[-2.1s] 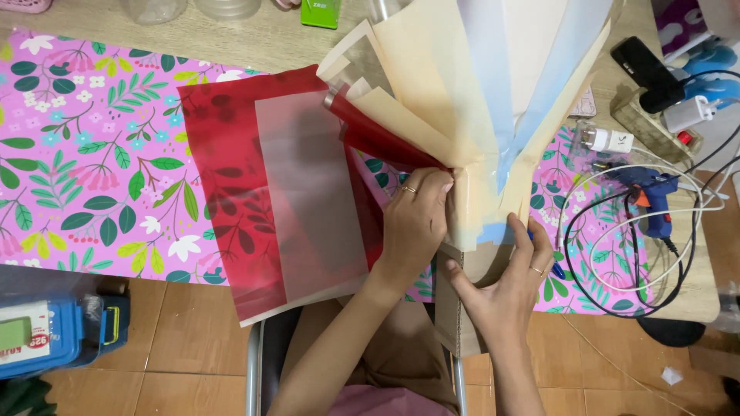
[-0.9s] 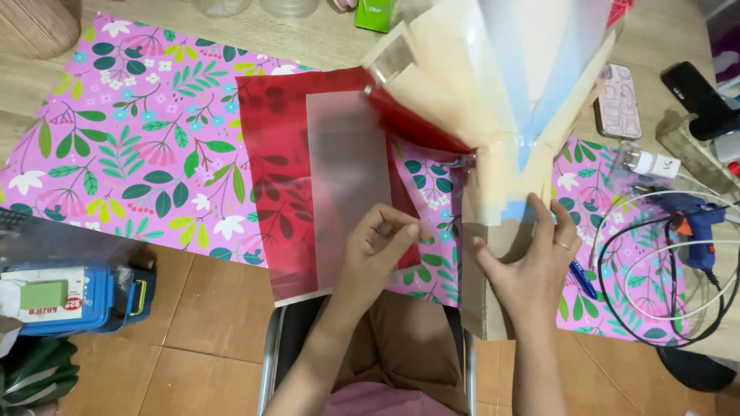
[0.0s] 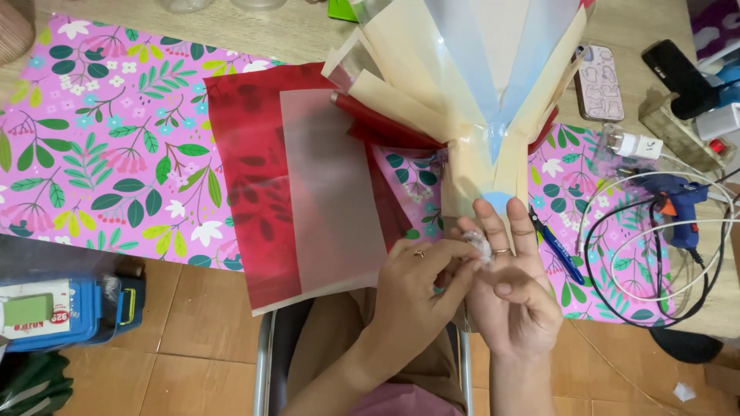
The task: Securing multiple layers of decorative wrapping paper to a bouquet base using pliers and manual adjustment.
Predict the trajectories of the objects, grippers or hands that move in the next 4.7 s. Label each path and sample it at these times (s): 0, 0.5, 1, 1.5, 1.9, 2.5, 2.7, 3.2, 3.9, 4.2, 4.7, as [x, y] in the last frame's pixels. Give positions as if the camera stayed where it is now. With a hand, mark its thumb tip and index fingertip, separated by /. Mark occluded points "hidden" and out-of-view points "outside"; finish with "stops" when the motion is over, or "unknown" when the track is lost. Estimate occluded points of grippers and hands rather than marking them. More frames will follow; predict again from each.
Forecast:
paper-wrapped bouquet on cardboard base: [486, 129] [486, 129] [486, 129] [494, 134] [489, 137] [491, 141] [487, 142] stops
blue-handled cutting pliers: [552, 245] [552, 245] [552, 245] [552, 245] [556, 253] [460, 248] [427, 210] [445, 184] [452, 200] [463, 207] [484, 210]
crumpled wad of clear tape: [476, 248] [474, 247] hidden hidden hidden [532, 254] [531, 235] [552, 218] hidden hidden hidden
left hand: [476, 261]/[476, 260] [474, 258]/[474, 238] [442, 235]/[453, 211] [444, 171]/[450, 148] [436, 157]/[445, 151] [453, 157]/[445, 172] [452, 160]/[448, 170] [451, 159]/[457, 162] [446, 161]/[455, 163] [448, 162]/[457, 165] [440, 165]/[438, 172]
right hand: [501, 290]/[512, 207] [486, 261]/[493, 217] [555, 258]/[558, 242] [537, 284]/[577, 242] [537, 276]/[567, 244] [518, 209]/[479, 243] [510, 189]/[479, 231] [526, 170]/[487, 220] [506, 206]/[514, 253] [506, 216]/[515, 252] [521, 210]/[503, 248]

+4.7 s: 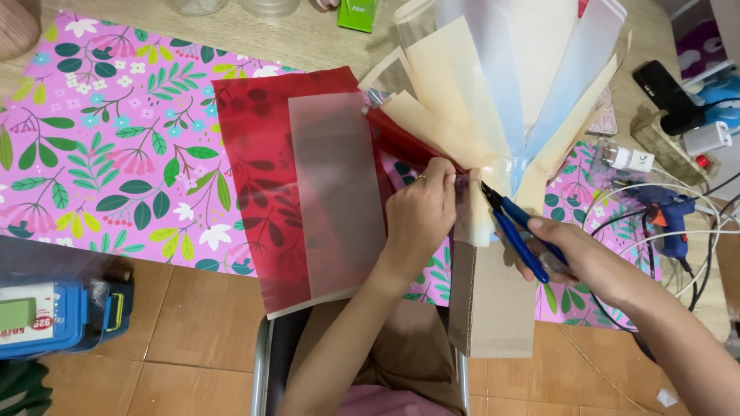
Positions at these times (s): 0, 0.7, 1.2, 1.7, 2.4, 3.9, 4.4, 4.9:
paper-wrapped bouquet on cardboard base: [497, 157] [507, 162] [504, 162] [506, 164] [512, 168] stops
blue-handled cutting pliers: [511, 222] [559, 246] [588, 265] [588, 265] hidden [546, 253] [606, 255] [558, 240]
crumpled wad of clear tape: hidden hidden hidden hidden hidden hidden [573, 294] [543, 279]
left hand: [450, 176]/[448, 182] [462, 182]/[463, 179] [464, 185]/[459, 188] [476, 193]/[468, 181] [483, 212]/[482, 177] [467, 182]/[478, 186] [474, 185]/[479, 180] [467, 186]/[479, 172]
right hand: [529, 221]/[510, 257] [539, 268]/[568, 259] [487, 208]/[486, 185] [481, 182]/[477, 180] [556, 185]/[568, 163] [512, 282]/[561, 268] [619, 267]/[543, 255] [559, 239]/[498, 249]

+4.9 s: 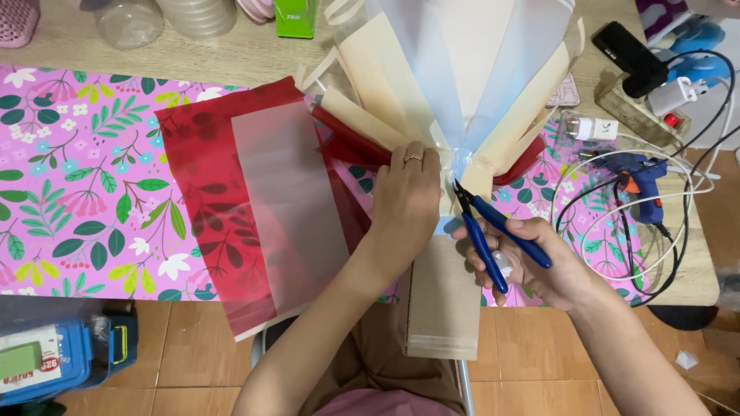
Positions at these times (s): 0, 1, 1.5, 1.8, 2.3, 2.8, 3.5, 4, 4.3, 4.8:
paper-wrapped bouquet on cardboard base: [453, 157] [450, 160] [449, 162] [448, 161] [448, 163] [448, 162] [444, 167] [448, 168] [447, 167] [456, 172]
blue-handled cutting pliers: [488, 226] [483, 226] [484, 226] [484, 226] [478, 229] [504, 244] [506, 233] [541, 260] stops
left hand: [420, 177]/[428, 162] [435, 186]/[433, 179] [432, 186]/[432, 179] [435, 189]/[432, 179] [431, 188]/[432, 183] [420, 184]/[415, 187] [400, 186]/[397, 192] [396, 193]/[397, 200] [388, 197]/[393, 201] [396, 214]/[401, 218]
right hand: [509, 221]/[457, 238] [504, 216]/[464, 242] [505, 217]/[460, 242] [506, 216]/[462, 242] [489, 229]/[458, 238] [533, 250]/[477, 247] [500, 237]/[530, 211] [446, 223]/[479, 201] [452, 221]/[486, 195] [513, 229]/[497, 181]

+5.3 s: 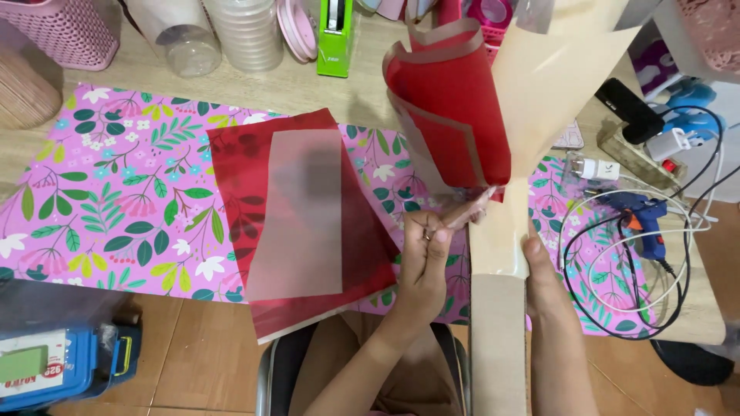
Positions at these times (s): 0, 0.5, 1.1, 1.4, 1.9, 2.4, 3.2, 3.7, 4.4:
paper-wrapped bouquet on cardboard base: [499, 191] [491, 210] [455, 205] [460, 208] [472, 208] [474, 208] [471, 206] stops
left hand: [432, 233]/[432, 241] [489, 260]/[484, 262] [476, 228]/[472, 232] [490, 239]/[482, 242] [495, 244]/[488, 237] [490, 251]/[497, 208] [492, 216]/[499, 201] [486, 210]/[487, 206] [492, 229]/[491, 224]
right hand: [527, 241]/[505, 207] [507, 227]/[479, 229] [502, 221]/[497, 210] [491, 212]/[497, 206] [496, 221]/[493, 213] [501, 226]/[498, 218] [502, 228]/[497, 222] [506, 222]/[498, 217] [512, 223]/[502, 221]

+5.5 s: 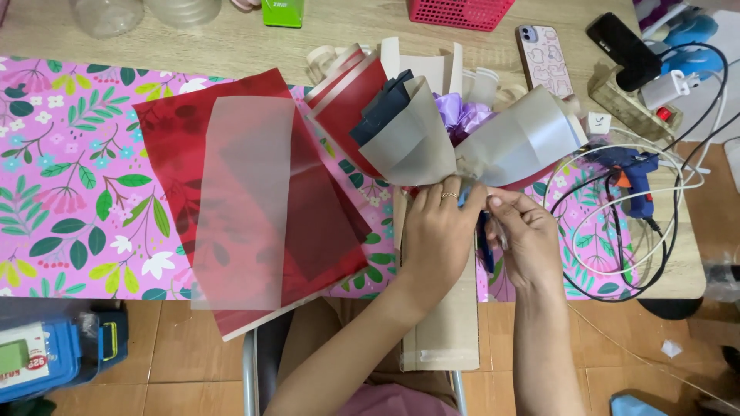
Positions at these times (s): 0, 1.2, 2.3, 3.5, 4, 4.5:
left hand: [471, 189]/[471, 198] [455, 201]/[457, 203] [445, 203]/[442, 208] [461, 227]/[460, 224] [461, 229]/[454, 232] [468, 226]/[455, 219]
right hand: [492, 200]/[488, 194] [497, 199]/[490, 194] [475, 217]/[483, 210] [475, 222]/[539, 178] [466, 210]/[500, 201] [497, 260]/[503, 251]

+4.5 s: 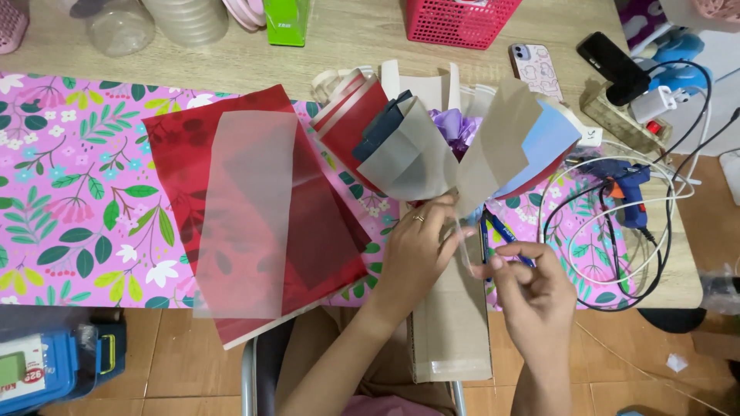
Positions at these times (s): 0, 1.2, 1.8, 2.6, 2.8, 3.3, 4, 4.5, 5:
left hand: [466, 229]/[453, 223] [423, 215]/[443, 191] [387, 220]/[414, 208] [393, 228]/[416, 217] [364, 226]/[389, 216] [343, 223]/[359, 215] [408, 228]/[389, 214] [400, 216]/[394, 217] [389, 219]/[388, 228]
right hand: [494, 261]/[500, 253] [481, 202]/[477, 216] [494, 210]/[491, 223] [457, 196]/[453, 201] [471, 191]/[467, 196] [489, 187]/[483, 193] [472, 188]/[473, 191] [432, 205]/[441, 193] [415, 208]/[443, 188]

